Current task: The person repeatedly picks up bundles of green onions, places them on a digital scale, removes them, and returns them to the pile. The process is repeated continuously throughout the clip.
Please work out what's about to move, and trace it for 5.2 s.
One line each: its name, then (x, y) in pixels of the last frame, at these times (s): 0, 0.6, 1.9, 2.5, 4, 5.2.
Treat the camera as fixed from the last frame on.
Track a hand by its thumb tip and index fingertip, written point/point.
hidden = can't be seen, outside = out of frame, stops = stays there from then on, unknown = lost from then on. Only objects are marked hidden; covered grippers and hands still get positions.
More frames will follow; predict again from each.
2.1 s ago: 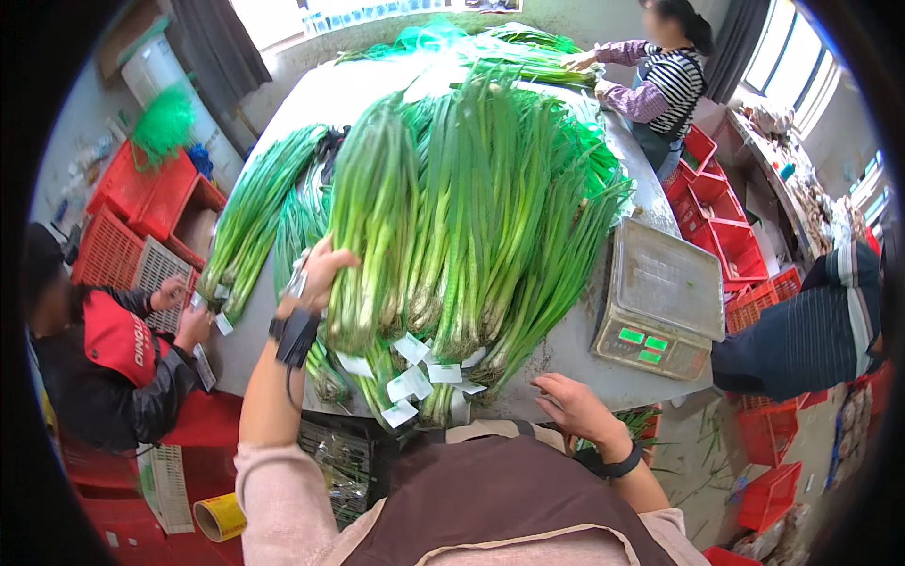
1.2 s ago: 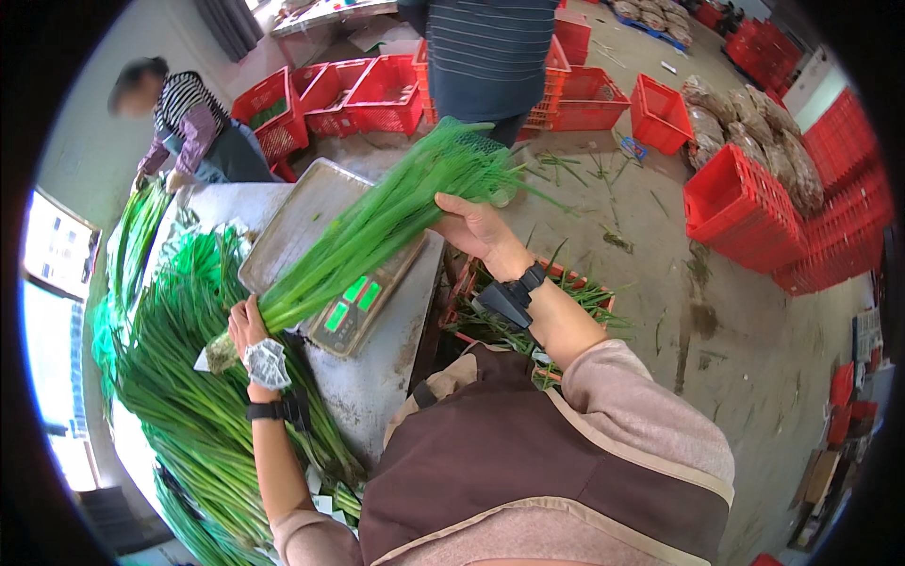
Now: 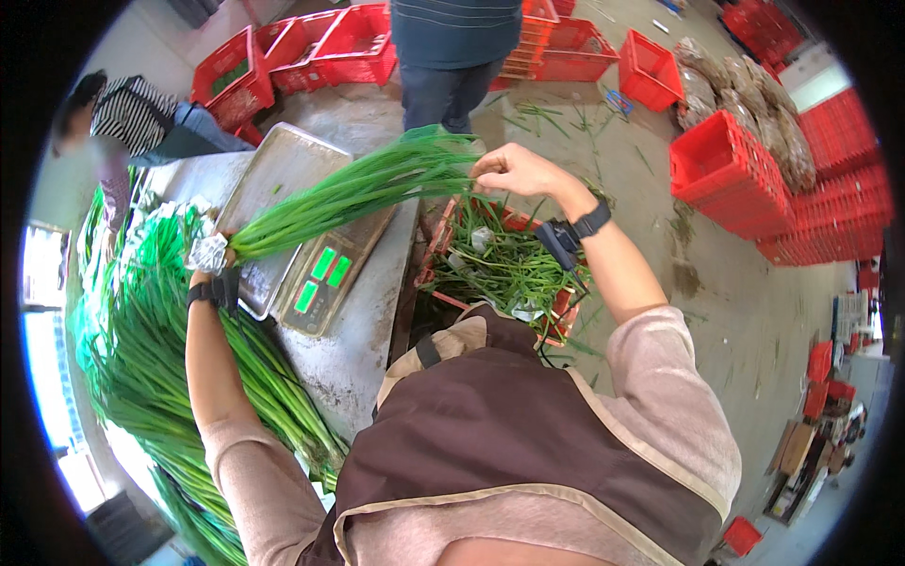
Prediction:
netted green onion bundle: (337, 195) (322, 191) (260, 212) (299, 198) stops
heap of green onion bundles: (170, 368) (170, 368) (170, 368) (170, 368) (196, 391) (170, 384)
left hand: (224, 250)/(231, 235) (219, 214)/(221, 189) (246, 484)/(260, 490) (228, 338)/(215, 326) (180, 464)/(169, 464) (188, 390)/(180, 378)
right hand: (481, 181)/(477, 179) (569, 217)/(566, 218) (260, 241)/(243, 209) (238, 310)/(237, 310) (247, 337)/(242, 326) (203, 372)/(206, 339)

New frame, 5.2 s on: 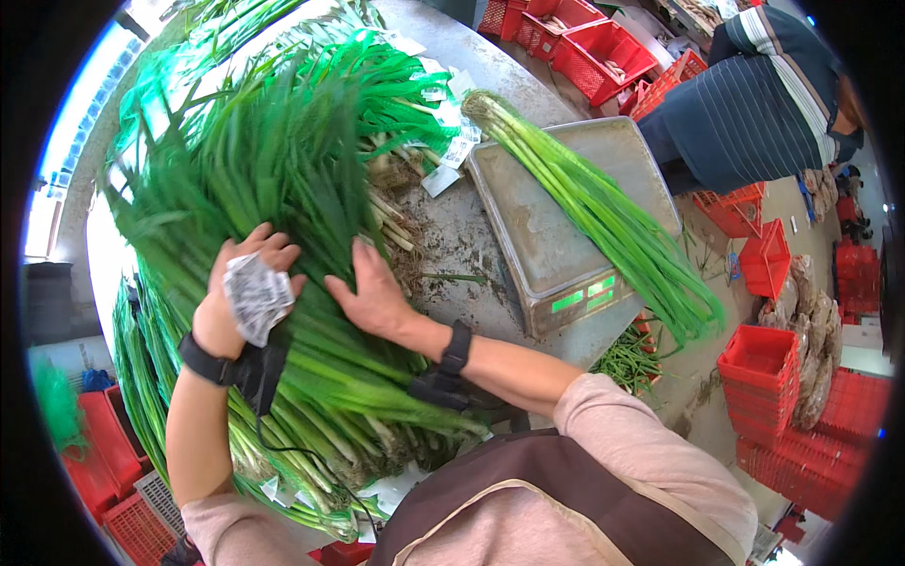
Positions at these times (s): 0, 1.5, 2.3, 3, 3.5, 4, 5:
single green onion: hidden (487, 338) (457, 460) (611, 267) (605, 270) (585, 243) (756, 406)
single green onion: hidden hidden (345, 339) (289, 442) (303, 447) (304, 455) (421, 279)
heap of green onion bundles: (276, 262) (294, 298) stops
left hand: (292, 281)/(288, 257) (423, 377)/(441, 342) (282, 457)/(276, 415) (268, 512)/(260, 489) (275, 514)/(273, 495) (281, 515)/(278, 493) (683, 303)/(705, 286)
right hand: (334, 275)/(362, 235) (418, 454)/(434, 473) (466, 488)/(423, 441) (579, 261)/(562, 234) (608, 236)/(608, 216) (571, 234)/(573, 227) (775, 392)/(770, 373)

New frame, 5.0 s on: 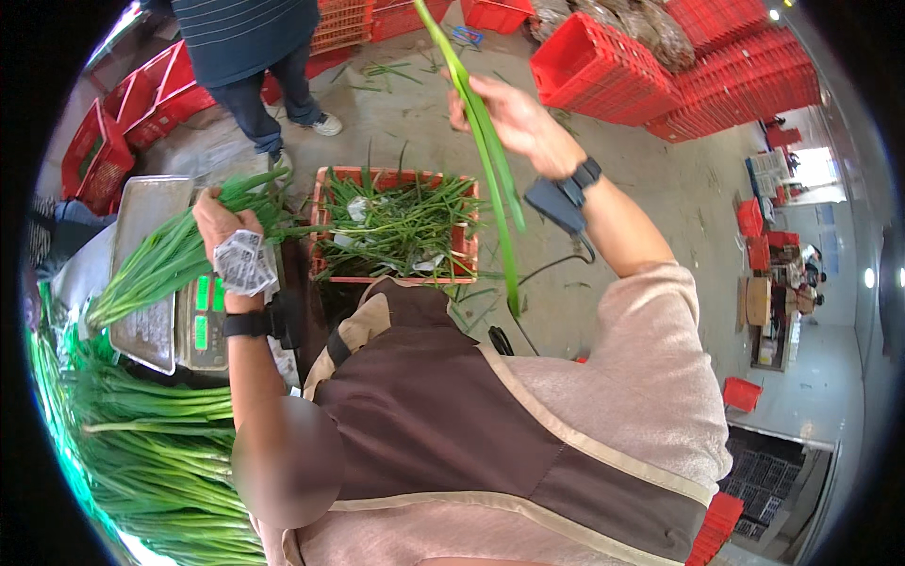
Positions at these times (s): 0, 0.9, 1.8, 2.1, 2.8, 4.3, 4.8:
netted green onion bundle: (177, 252) (138, 297) (129, 333) (128, 335) (157, 258) outside outside
single green onion: (478, 120) (425, 180) (233, 258) (197, 252) hidden hidden hidden
left hand: (234, 215)/(216, 188) (195, 259)/(193, 255) (215, 266)/(203, 262) (226, 260)/(212, 254) (202, 398)/(201, 386) (261, 552)/outside (227, 463)/(227, 447)
right hand: (473, 80)/(442, 78) (450, 181)/(426, 175) (230, 249)/(205, 243) (221, 238)/(221, 242) (141, 278)/(121, 274) (293, 450)/(280, 460) (257, 394)/(234, 372)

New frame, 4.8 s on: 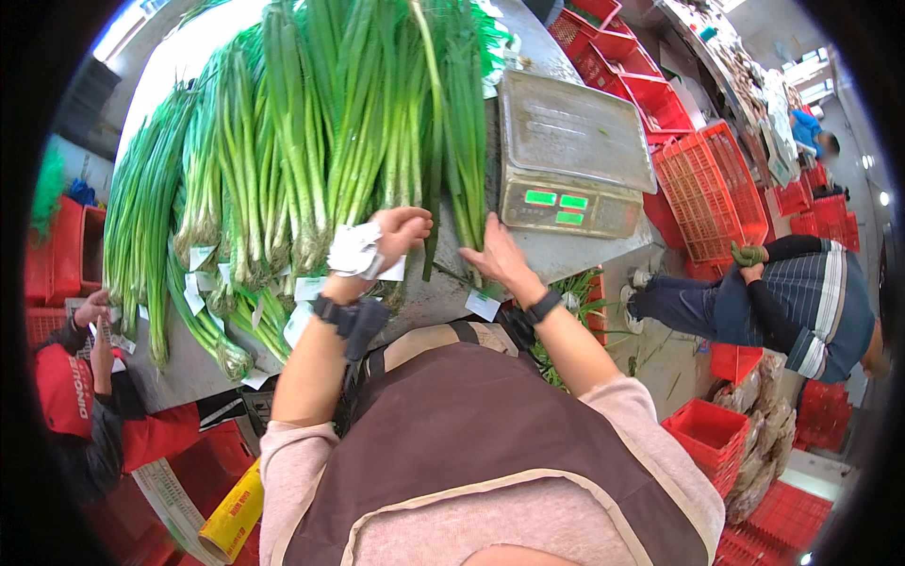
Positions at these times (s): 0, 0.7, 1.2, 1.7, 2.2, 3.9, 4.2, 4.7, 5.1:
tagged green onion bundle: (467, 134) (551, 149) (605, 140) (591, 129) (585, 126) (577, 119) (567, 117) (564, 158) (620, 168)
single green onion: (437, 113) (437, 113) (437, 113) (437, 113) (437, 113) (747, 343) (750, 350) (741, 333) (707, 357)
left hand: (421, 218)/(425, 215) (545, 252)/(539, 210) (511, 116)/(520, 94) (418, 113)/(413, 105) (446, 183)/(446, 181) (529, 109)/(566, 76) (505, 88)/(537, 67) (540, 83)/(565, 66) (658, 290)/(673, 272)
right hand: (466, 250)/(484, 223) (587, 130)/(550, 122) (682, 222)/(671, 213) (663, 297)/(663, 298) (591, 143)/(585, 138) (731, 333)/(733, 322) (746, 334)/(747, 328) (725, 327)/(730, 319) (688, 365)/(693, 350)

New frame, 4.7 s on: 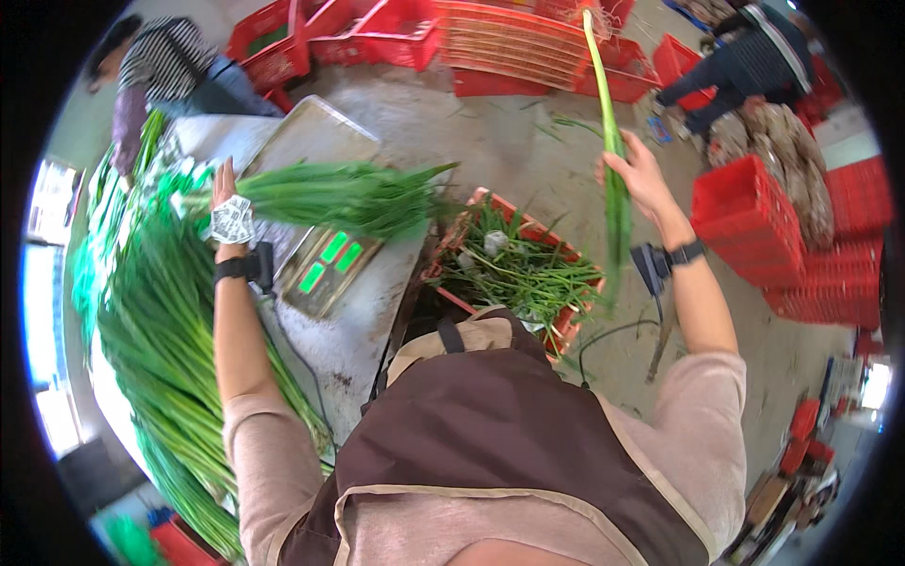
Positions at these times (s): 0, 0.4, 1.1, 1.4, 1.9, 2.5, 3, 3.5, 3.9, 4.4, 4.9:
tagged green onion bundle: (322, 195) (308, 197) (308, 197) (314, 197) (291, 222) (277, 252) (276, 255) (285, 244) (289, 242) (285, 249) (287, 250)
single green onion: (614, 156) (596, 228) (616, 276) (613, 281) (498, 253) (436, 259) (324, 238) (297, 242) hidden hidden hidden
left hand: (234, 194)/(229, 162) (470, 227)/(453, 203) (447, 228)/(406, 218) (406, 224)/(394, 224) (401, 234)/(387, 234) (431, 251)/(423, 252) (436, 249)/(423, 252) (426, 244)/(409, 240) (443, 255)/(424, 252) (444, 280)/(423, 274) (424, 273)/(403, 267)
right hand: (604, 155)/(606, 136) (599, 239)/(596, 211) (629, 291)/(608, 268) (624, 295)/(604, 274) (514, 261)/(491, 239) (466, 261)/(448, 261) (393, 251)/(363, 226) (402, 254)/(371, 224) (421, 259)/(382, 238) (368, 250)/(334, 237) (390, 262)/(365, 249)

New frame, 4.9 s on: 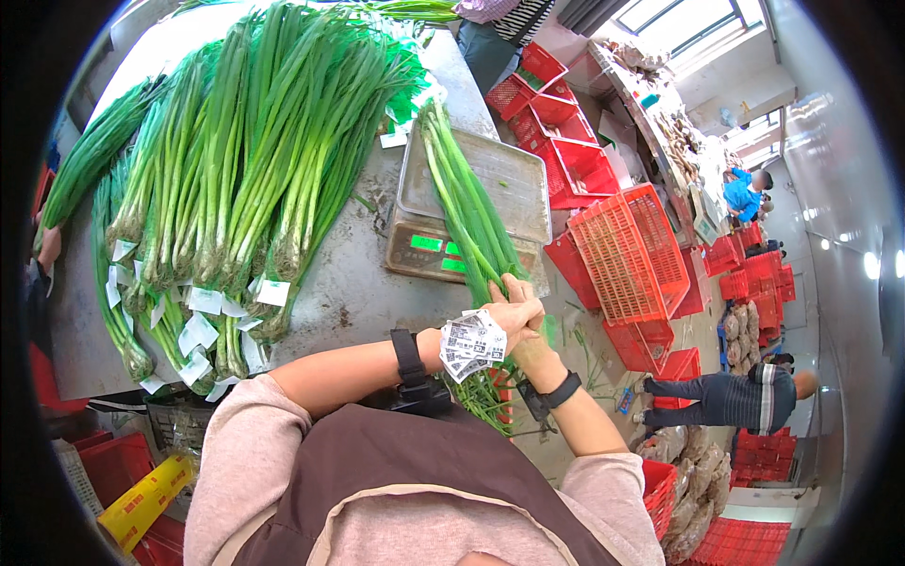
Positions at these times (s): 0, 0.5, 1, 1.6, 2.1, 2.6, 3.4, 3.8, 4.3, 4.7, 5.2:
tagged green onion bundle: (470, 219) (465, 218) (471, 225) (459, 214) (469, 231) (455, 238) (52, 220) (63, 279) (71, 275) stops
tagged green onion bundle: (102, 276) (102, 276) (102, 276) (102, 276) (102, 276) (102, 276) (102, 276) (102, 276) (99, 294) (264, 124) (514, 202)
left hand: (530, 336)/(529, 321) (473, 250)/(467, 244) (448, 187)/(445, 189) (449, 191)/(442, 195) (383, 173)/(381, 165) (433, 161)/(461, 161) (56, 308)/(43, 289) (71, 306)/(59, 308) (103, 313)/(114, 303) (226, 220)/(231, 182) (443, 187)/(469, 150)
right hand: (491, 304)/(495, 281) (501, 310)/(497, 281) (480, 278)/(484, 253) (479, 239)/(476, 213) (578, 424)/(577, 422) (462, 478)/(465, 470) (425, 358)/(425, 346) (407, 370)/(405, 357) (397, 369)/(395, 354) (365, 339)/(362, 321) (470, 404)/(473, 394)

